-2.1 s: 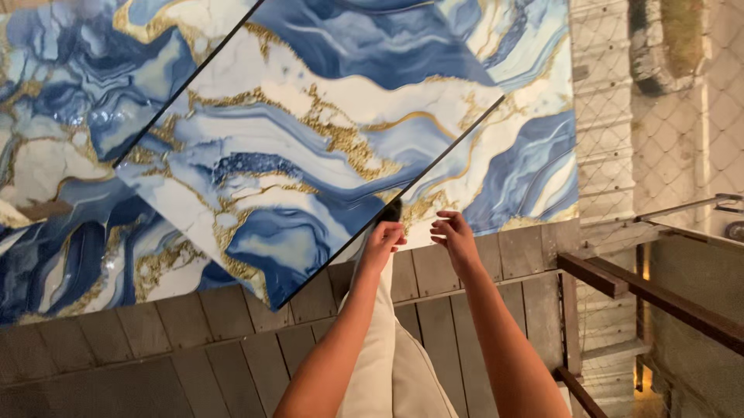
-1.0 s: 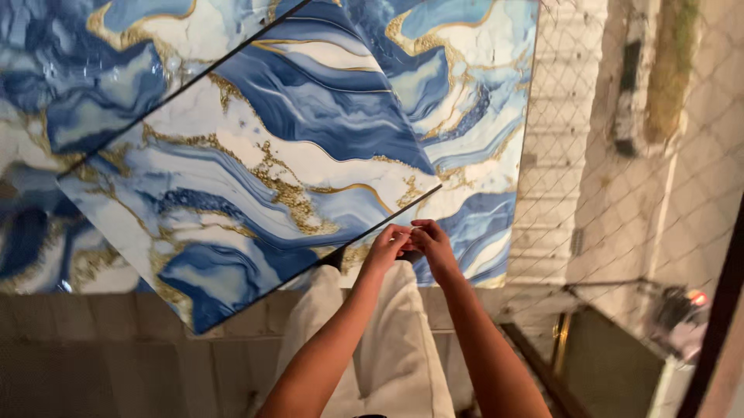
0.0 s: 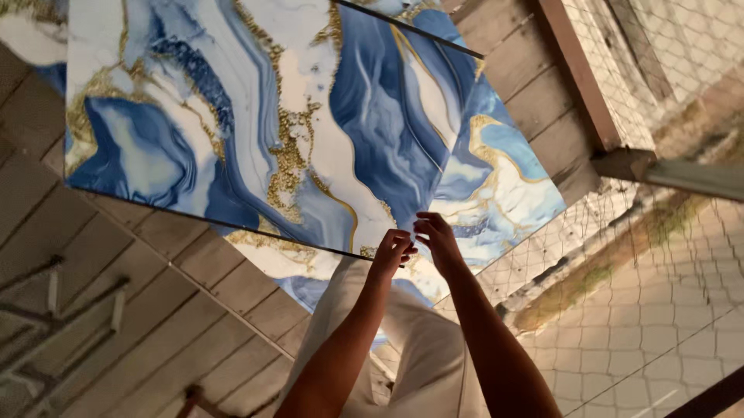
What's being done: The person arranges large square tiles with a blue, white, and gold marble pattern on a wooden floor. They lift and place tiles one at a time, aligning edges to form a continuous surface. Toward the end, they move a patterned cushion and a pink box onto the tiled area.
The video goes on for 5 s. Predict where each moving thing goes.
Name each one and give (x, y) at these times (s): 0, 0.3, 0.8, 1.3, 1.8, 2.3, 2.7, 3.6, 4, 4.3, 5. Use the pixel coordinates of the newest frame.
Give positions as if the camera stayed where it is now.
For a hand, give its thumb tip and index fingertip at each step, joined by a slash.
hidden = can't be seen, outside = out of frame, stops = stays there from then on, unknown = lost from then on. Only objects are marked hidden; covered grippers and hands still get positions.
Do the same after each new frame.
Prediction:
blue, white and gold marble panel with a wide white band: (262, 116) (262, 116) (262, 116) (356, 157) (334, 134) (329, 107) (311, 94) (311, 94) (311, 94) (311, 94) (276, 110)
left hand: (412, 232)/(412, 229) (409, 209)/(410, 208) (403, 197)/(411, 197) (409, 187)/(414, 196) (412, 159)/(412, 170) (417, 106)/(420, 106) (417, 137)/(422, 132) (251, 236)/(255, 228) (217, 235)/(224, 227) (178, 208)/(188, 202) (145, 158)/(144, 168)
right hand: (420, 222)/(417, 214) (421, 186)/(421, 178) (427, 159)/(440, 147) (420, 143)/(421, 146) (420, 114)/(420, 110) (419, 57)/(421, 58) (434, 89)/(443, 87) (299, 203)/(301, 212) (248, 197)/(252, 204) (215, 191)/(219, 199) (208, 164)/(210, 166)

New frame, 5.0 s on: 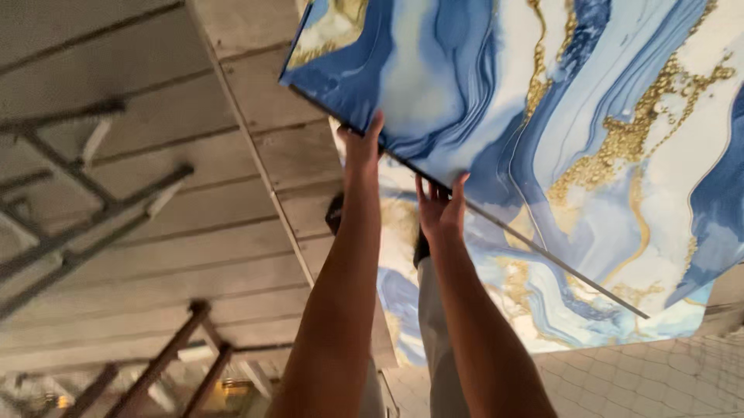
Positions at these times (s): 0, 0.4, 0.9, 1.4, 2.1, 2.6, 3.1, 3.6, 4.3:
blue, white and gold marble panel with a wide white band: (546, 116) (547, 139) (579, 157) (590, 211) (601, 229) (620, 215) stops
left hand: (384, 101)/(352, 100) (378, 123)/(352, 115) (401, 224)/(377, 210) (422, 278)/(410, 260) (429, 283)/(424, 274) (509, 294)/(490, 274) (412, 327)/(411, 310) (266, 333)/(274, 311) (239, 212)/(257, 198)
right hand: (474, 163)/(452, 154) (476, 177)/(456, 162) (502, 251)/(483, 238) (515, 292)/(501, 278) (548, 313)/(522, 299) (562, 309)/(548, 301) (463, 309)/(452, 320) (359, 287)/(358, 297) (413, 181)/(414, 182)

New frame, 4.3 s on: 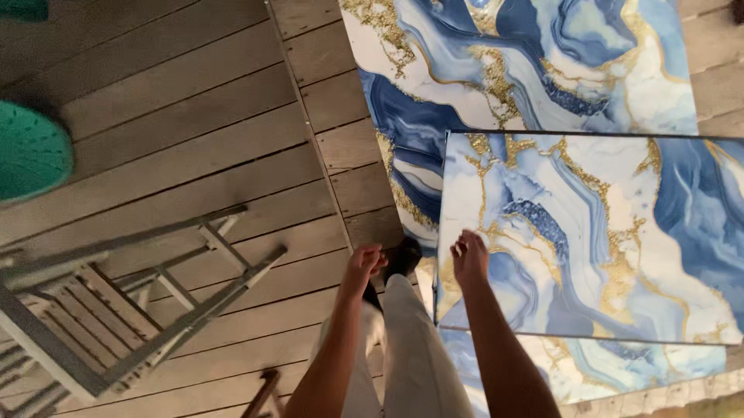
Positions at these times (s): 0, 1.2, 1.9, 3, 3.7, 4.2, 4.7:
blue, white and gold marble panel with a wide white band: (593, 232) (593, 232) (593, 232) (593, 232) (566, 207) (573, 199) (580, 188)
left hand: (379, 246)/(381, 242) (483, 76)/(484, 79) (549, 97)/(544, 104) (587, 143)/(585, 146) (607, 169)/(636, 147) (636, 172)/(644, 165) (632, 142)/(635, 135)
right hand: (466, 227)/(467, 228) (515, 165)/(513, 165) (551, 155)/(546, 154) (545, 165)/(542, 159) (585, 170)/(586, 161) (563, 173)/(553, 168) (561, 158)/(555, 153)

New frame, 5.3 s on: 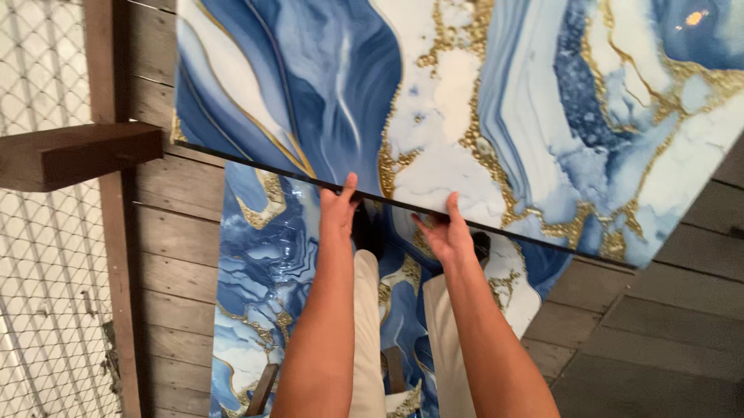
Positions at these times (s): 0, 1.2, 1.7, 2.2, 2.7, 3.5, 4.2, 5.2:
blue, white and gold marble panel with a wide white band: (453, 99) (469, 154) (462, 164) (484, 29) stops
left hand: (354, 175)/(336, 164) (365, 193)/(327, 198) (361, 186)/(321, 188) (409, 236)/(395, 216) (528, 272)/(524, 256) (468, 351)/(457, 330) outside outside
right hand: (456, 190)/(440, 186) (531, 221)/(508, 209) (530, 222)/(503, 211) (492, 257)/(489, 252) (578, 263)/(573, 244) (500, 328)/(495, 310) outside outside

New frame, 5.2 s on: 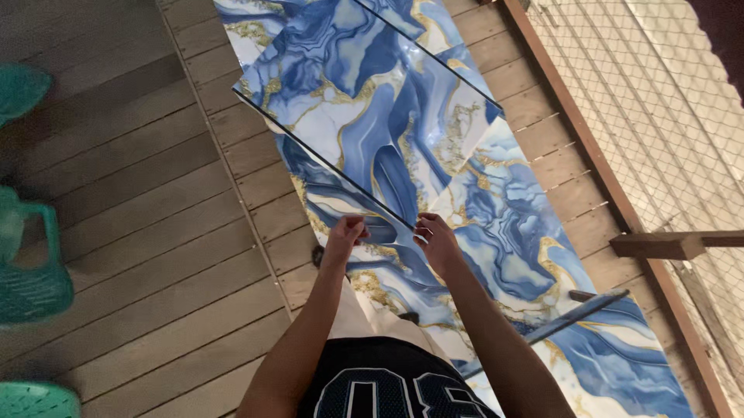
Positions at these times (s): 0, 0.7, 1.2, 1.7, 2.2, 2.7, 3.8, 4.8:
left hand: (363, 219)/(364, 214) (284, 159)/(290, 157) (231, 110)/(238, 108) (189, 48)/(197, 46) (149, 23)/(160, 26) outside outside outside
right hand: (426, 221)/(421, 217) (343, 155)/(340, 154) (295, 97)/(292, 97) (252, 33)/(250, 33) (216, 1)/outside outside outside outside

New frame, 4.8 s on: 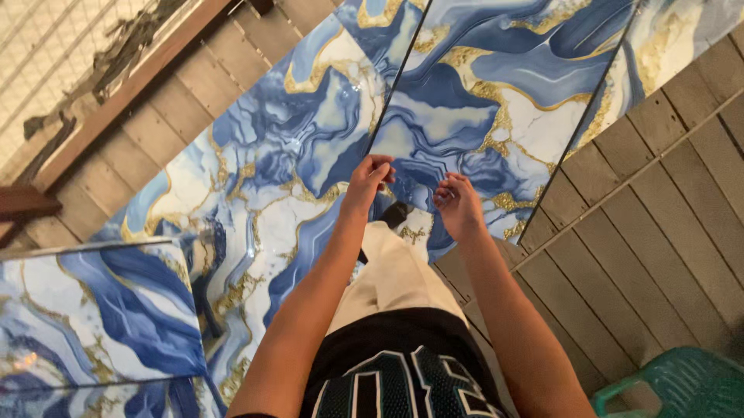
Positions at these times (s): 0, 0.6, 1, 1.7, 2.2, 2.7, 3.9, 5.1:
mostly blue marble panel with gold veins: (506, 99) (506, 99) (506, 99) (506, 99) (506, 99) (506, 99) (431, 117) (405, 106)
left hand: (386, 166)/(389, 162) (392, 119)/(397, 117) (368, 91)/(374, 91) (357, 58)/(363, 59) (393, 28)/(395, 33) (407, 40)/(407, 45) (415, 45)/(409, 39) (336, 72)/(334, 64)
right hand: (453, 180)/(451, 175) (452, 137)/(451, 136) (431, 131)/(430, 129) (394, 109)/(394, 106) (412, 83)/(410, 82) (405, 87)/(402, 84) (387, 124)/(381, 117) (346, 148)/(342, 142)

